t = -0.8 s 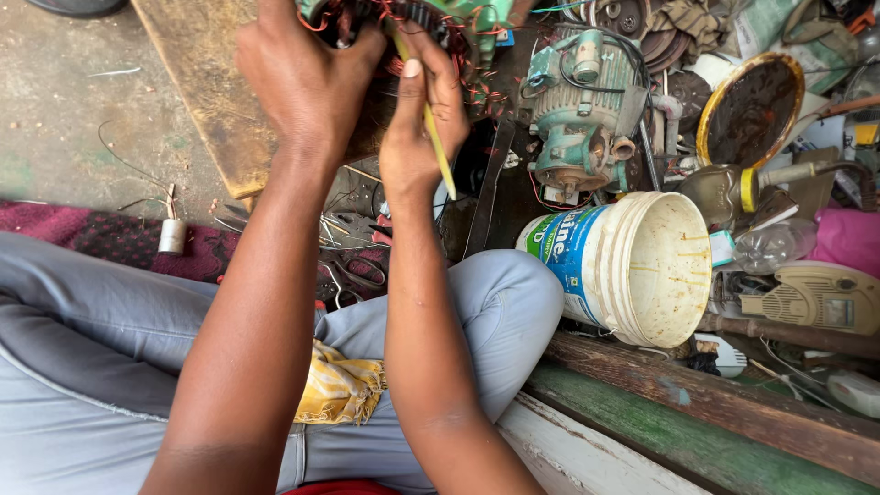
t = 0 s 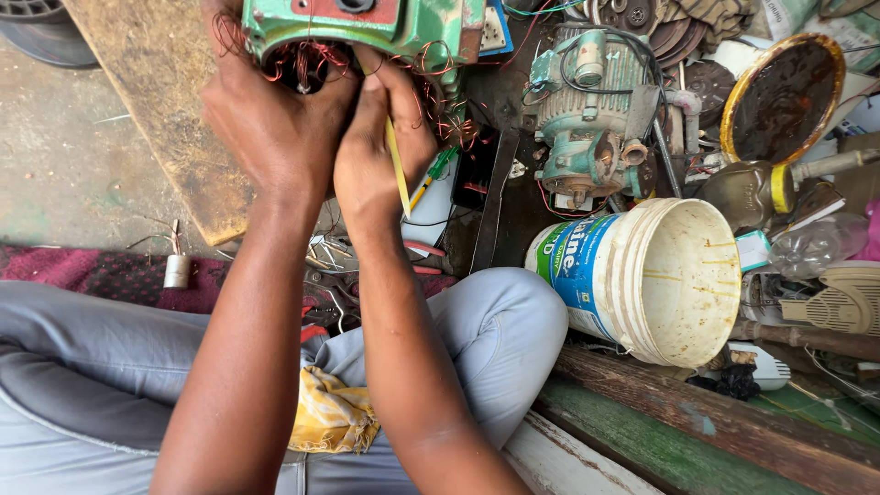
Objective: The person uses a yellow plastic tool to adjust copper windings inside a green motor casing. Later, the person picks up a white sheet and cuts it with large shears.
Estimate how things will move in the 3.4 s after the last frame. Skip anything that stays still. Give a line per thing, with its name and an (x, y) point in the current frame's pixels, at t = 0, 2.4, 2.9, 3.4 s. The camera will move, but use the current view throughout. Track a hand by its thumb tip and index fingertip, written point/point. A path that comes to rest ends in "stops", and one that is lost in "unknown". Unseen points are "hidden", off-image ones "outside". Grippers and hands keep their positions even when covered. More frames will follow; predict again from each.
green motor casing with copper windings: (360, 30) hidden hidden (328, 42)
thin yellow plastic tool: (393, 151) (501, 166) (553, 204) (503, 228)
right hand: (374, 75)/(361, 43) (509, 167)/(507, 144) (534, 212)/(556, 164) (494, 193)/(482, 161)

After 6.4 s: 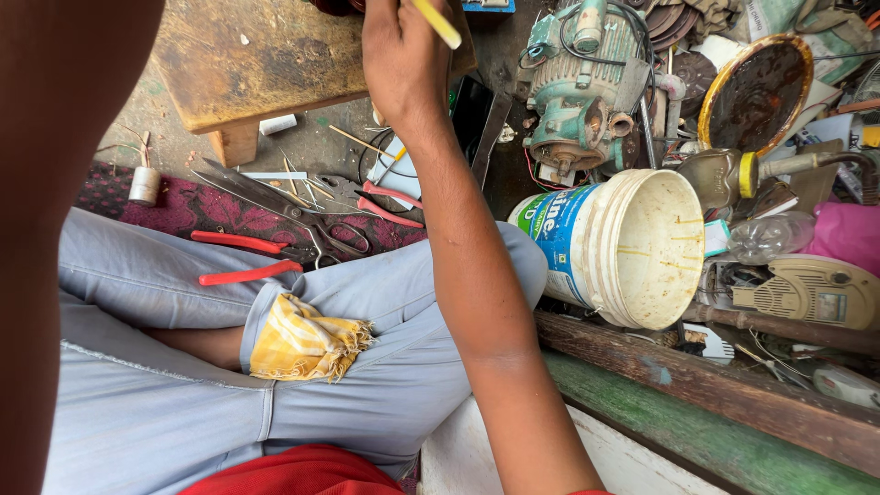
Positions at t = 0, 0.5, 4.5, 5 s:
thin yellow plastic tool: (435, 19) outside (414, 20) outside
right hand: outside/(389, 34) outside outside outside

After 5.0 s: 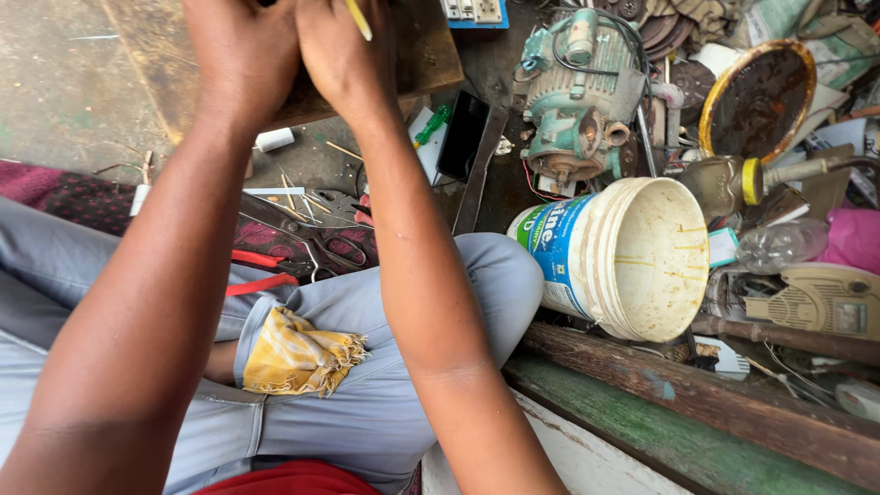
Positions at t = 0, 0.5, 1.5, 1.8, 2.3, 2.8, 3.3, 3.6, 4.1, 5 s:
thin yellow plastic tool: (357, 16) (371, 33) (365, 14) (366, 59) (357, 63) (353, 7) (353, 11) (339, 28) (361, 16) (385, 9)
left hand: outside outside outside (298, 1)/outside outside outside outside (316, 12)/outside outside (312, 4)/outside
right hand: outside/(318, 8) (335, 0)/(330, 16) outside/(337, 9) (329, 3)/outside (329, 16)/outside outside outside (317, 12)/outside outside outside

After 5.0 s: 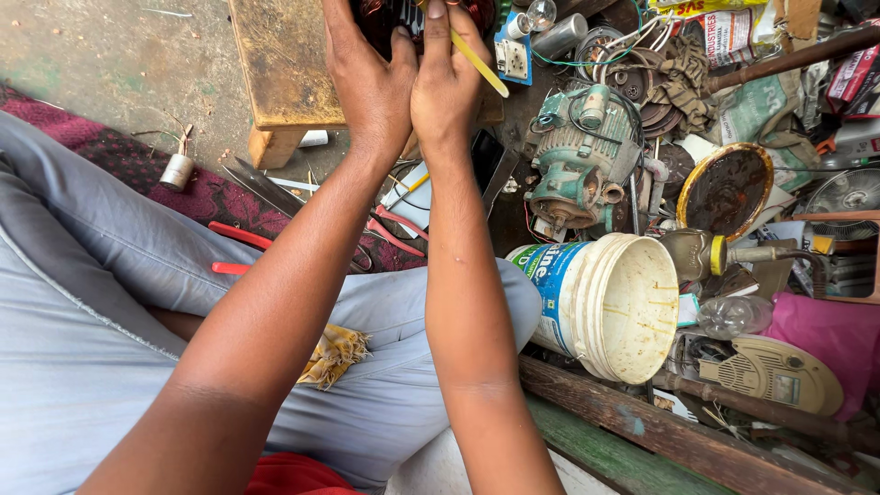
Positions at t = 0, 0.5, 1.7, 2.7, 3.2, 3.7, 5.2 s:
green motor casing with copper windings: (419, 14) (435, 4) outside outside outside outside outside
thin yellow plastic tool: (467, 51) (462, 57) (466, 63) (462, 71) (440, 72) (462, 91) (431, 79)
left hand: (397, 31)/outside (407, 34)/outside (403, 42)/outside (394, 47)/outside (400, 44)/outside (381, 31)/outside (380, 30)/outside
right hand: (435, 10)/(414, 6) (439, 13)/(425, 2) (442, 22)/(425, 17) (445, 35)/(432, 13) (426, 40)/(414, 21) (440, 57)/(439, 27) (425, 47)/(411, 15)

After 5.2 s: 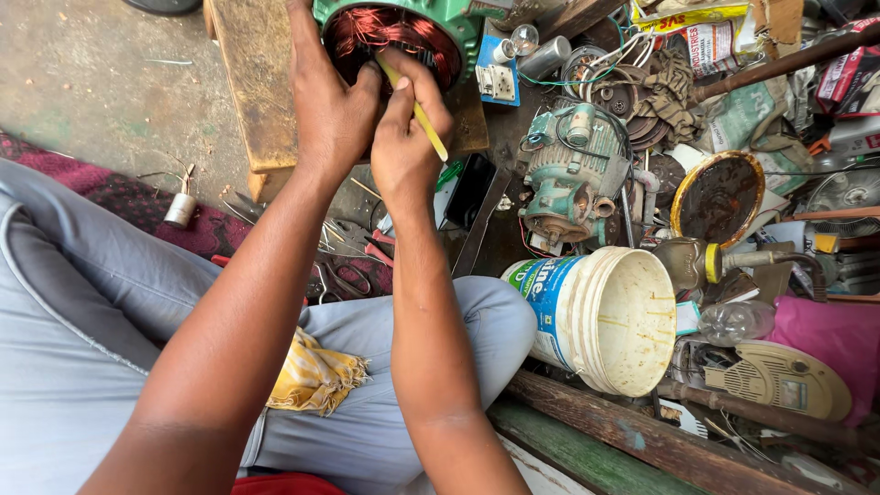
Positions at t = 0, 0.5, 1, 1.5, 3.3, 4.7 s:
green motor casing with copper windings: (396, 28) (395, 27) (396, 24) (395, 32) (399, 70) (396, 32)
thin yellow plastic tool: (414, 110) (410, 111) (400, 125) (431, 135) (442, 120) (423, 96)
left hand: (364, 64)/outside (357, 58)/outside (355, 67)/outside (359, 67)/outside (374, 57)/(359, 47) (358, 48)/(319, 9)
right hand: (406, 81)/(391, 52) (393, 74)/(389, 48) (380, 94)/(389, 79) (406, 95)/(410, 72) (415, 85)/(410, 69) (401, 64)/(394, 50)

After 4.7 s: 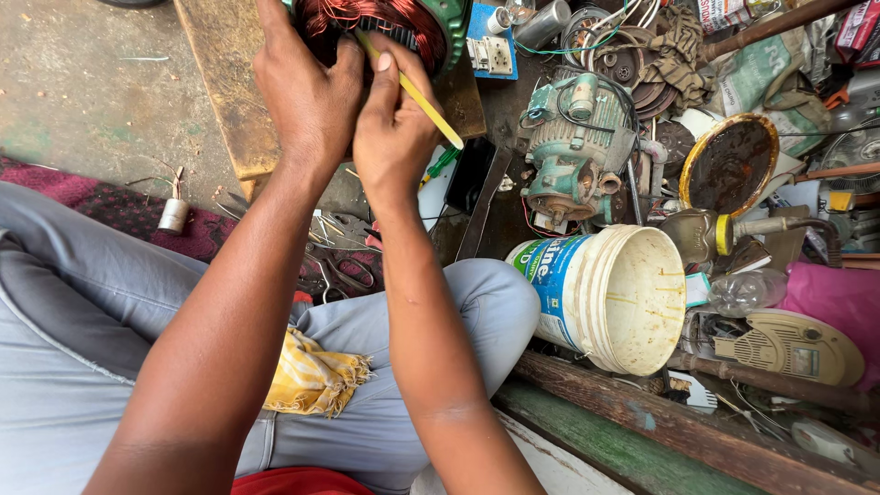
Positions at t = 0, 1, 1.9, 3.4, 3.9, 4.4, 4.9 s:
green motor casing with copper windings: (378, 22) (382, 45) (370, 50) (385, 44) (380, 29) (383, 34) (381, 17)
thin yellow plastic tool: (410, 88) (399, 121) (388, 79) (411, 91) (405, 119) (370, 105) (403, 106)
left hand: (339, 42)/(295, 3) (339, 45)/(315, 23) (354, 42)/(326, 39) (347, 52)/(322, 34) (346, 59)/(298, 3) (344, 54)/(301, 10) (334, 43)/(296, 0)
right hand: (384, 57)/(376, 41) (391, 86)/(388, 53) (378, 37)/(380, 47) (377, 46)/(372, 38) (387, 71)/(390, 51) (368, 81)/(367, 45) (381, 74)/(383, 44)

